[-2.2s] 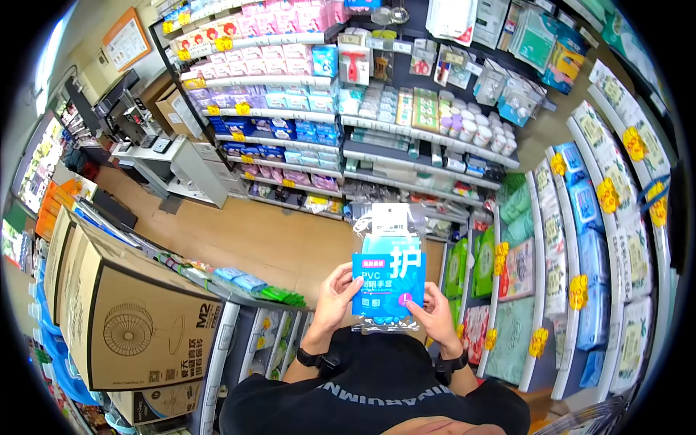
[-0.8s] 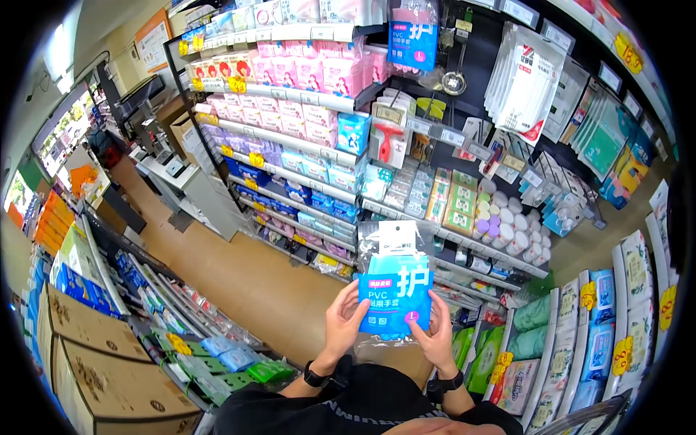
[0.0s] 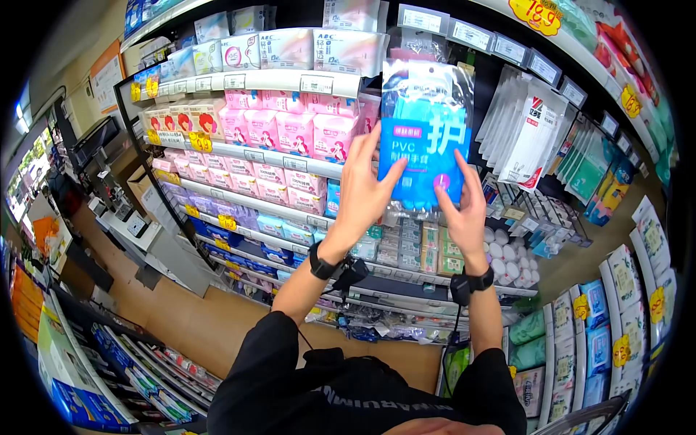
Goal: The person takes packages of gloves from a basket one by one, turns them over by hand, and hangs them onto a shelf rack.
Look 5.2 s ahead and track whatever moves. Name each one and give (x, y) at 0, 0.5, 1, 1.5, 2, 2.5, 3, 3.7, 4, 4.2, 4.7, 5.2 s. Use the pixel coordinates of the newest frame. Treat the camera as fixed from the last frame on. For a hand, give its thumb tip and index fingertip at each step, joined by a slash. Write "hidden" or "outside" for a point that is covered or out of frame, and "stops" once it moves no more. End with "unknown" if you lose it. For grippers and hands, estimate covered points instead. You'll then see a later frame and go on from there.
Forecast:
blue PVC gloves package: (425, 141) (421, 103) (418, 96) (417, 96) (415, 90) (416, 81) (420, 90) stops
left hand: (403, 164)/(381, 123) (400, 121)/(378, 79) (398, 114)/(384, 75) (407, 127)/(386, 87) (414, 123)/(387, 91) (427, 104)/(406, 79) (446, 208)/(443, 183) (526, 379)/(533, 372) (531, 432)/(539, 429) outside outside unknown
right hand: (439, 188)/(456, 153) (436, 141)/(452, 110) (435, 130)/(450, 100) (430, 122)/(444, 96) (424, 112)/(440, 90) (426, 118)/(441, 90) (469, 261)/(483, 228) (526, 429)/(540, 413) outside outside unknown

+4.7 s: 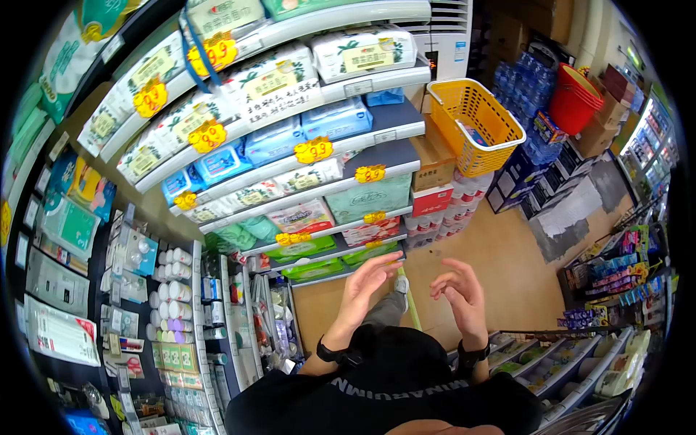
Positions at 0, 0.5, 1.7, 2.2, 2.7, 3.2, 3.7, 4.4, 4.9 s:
pink PVC gloves package: hidden (471, 137) (471, 137) (471, 137) (471, 137) (470, 138) (468, 135) (485, 97) (488, 107)
left hand: (383, 273)/(395, 255) (439, 195)/(449, 190) (472, 121)/(478, 122) (486, 95)/(487, 95) (463, 99)/(460, 103) (460, 126)/(454, 135) (463, 130)/(459, 133) (477, 96)/(474, 97) (481, 111)/(478, 112)
right hand: (446, 289)/(445, 261) (475, 232)/(470, 214) (496, 170)/(487, 159) (518, 136)/(506, 129) (528, 130)/(516, 122) (530, 130)/(518, 121) (529, 129)/(518, 123) (515, 106)/(506, 97) (508, 107)/(497, 99)

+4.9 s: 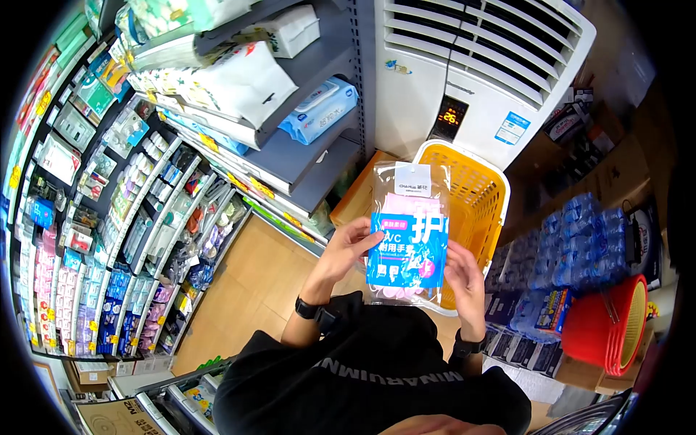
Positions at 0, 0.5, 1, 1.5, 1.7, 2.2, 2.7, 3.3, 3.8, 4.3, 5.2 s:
pink PVC gloves package: (408, 239) (302, 250) (191, 293) (161, 317) (161, 316) (160, 318) (163, 320) (161, 312) (161, 311) (164, 312) (158, 317)
left hand: (381, 234)/(385, 231) (270, 253)/(281, 250) (182, 313)/(185, 301) (160, 338)/(160, 325) (159, 335)/(163, 320) (156, 328)/(169, 314) (170, 327)/(179, 315) (161, 332)/(161, 325) (161, 332)/(161, 325) (163, 334)/(160, 327) (156, 339)/(153, 331)
right hand: (444, 268)/(449, 241) (345, 264)/(341, 239) (217, 289)/(209, 269) (180, 312)/(173, 294) (178, 312)/(172, 291) (180, 332)/(173, 311) (174, 337)/(165, 318) (182, 308)/(177, 295) (182, 307)/(176, 295) unknown

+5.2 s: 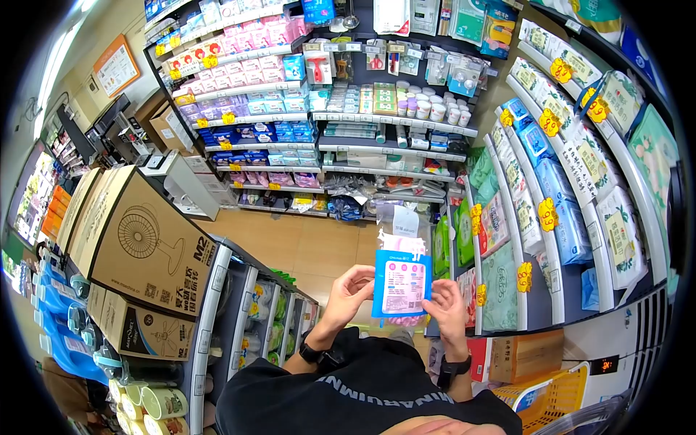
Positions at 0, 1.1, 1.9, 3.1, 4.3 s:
pink PVC gloves package: (402, 272) (396, 283) (399, 281) (361, 159) (323, 39)
left hand: (375, 283)/(378, 271) (390, 298)/(371, 270) (373, 286)/(374, 271) (341, 167)/(337, 160) (308, 48)/(298, 36)
right hand: (424, 302)/(436, 282) (418, 307)/(413, 290) (420, 307)/(427, 286) (383, 176)/(386, 158) (336, 47)/(338, 35)

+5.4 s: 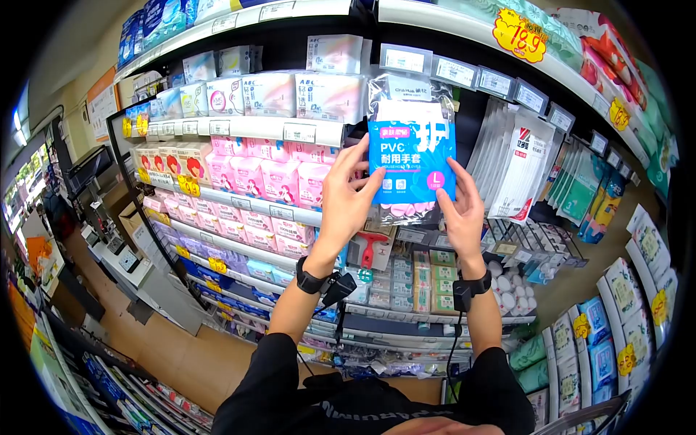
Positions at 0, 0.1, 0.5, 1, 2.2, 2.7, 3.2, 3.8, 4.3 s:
pink PVC gloves package: (411, 151) (411, 149) (411, 143) (404, 134) (396, 131) (396, 131) (396, 131) hidden hidden
left hand: (383, 172)/(370, 136) (383, 169)/(370, 133) (391, 172)/(368, 132) (394, 163)/(366, 129) (472, 333)/(478, 309) outside/(525, 429) outside unknown
right hand: (439, 190)/(450, 160) (441, 185)/(452, 154) (439, 180)/(448, 151) (426, 167)/(433, 144) (494, 362)/(500, 343) outside unknown

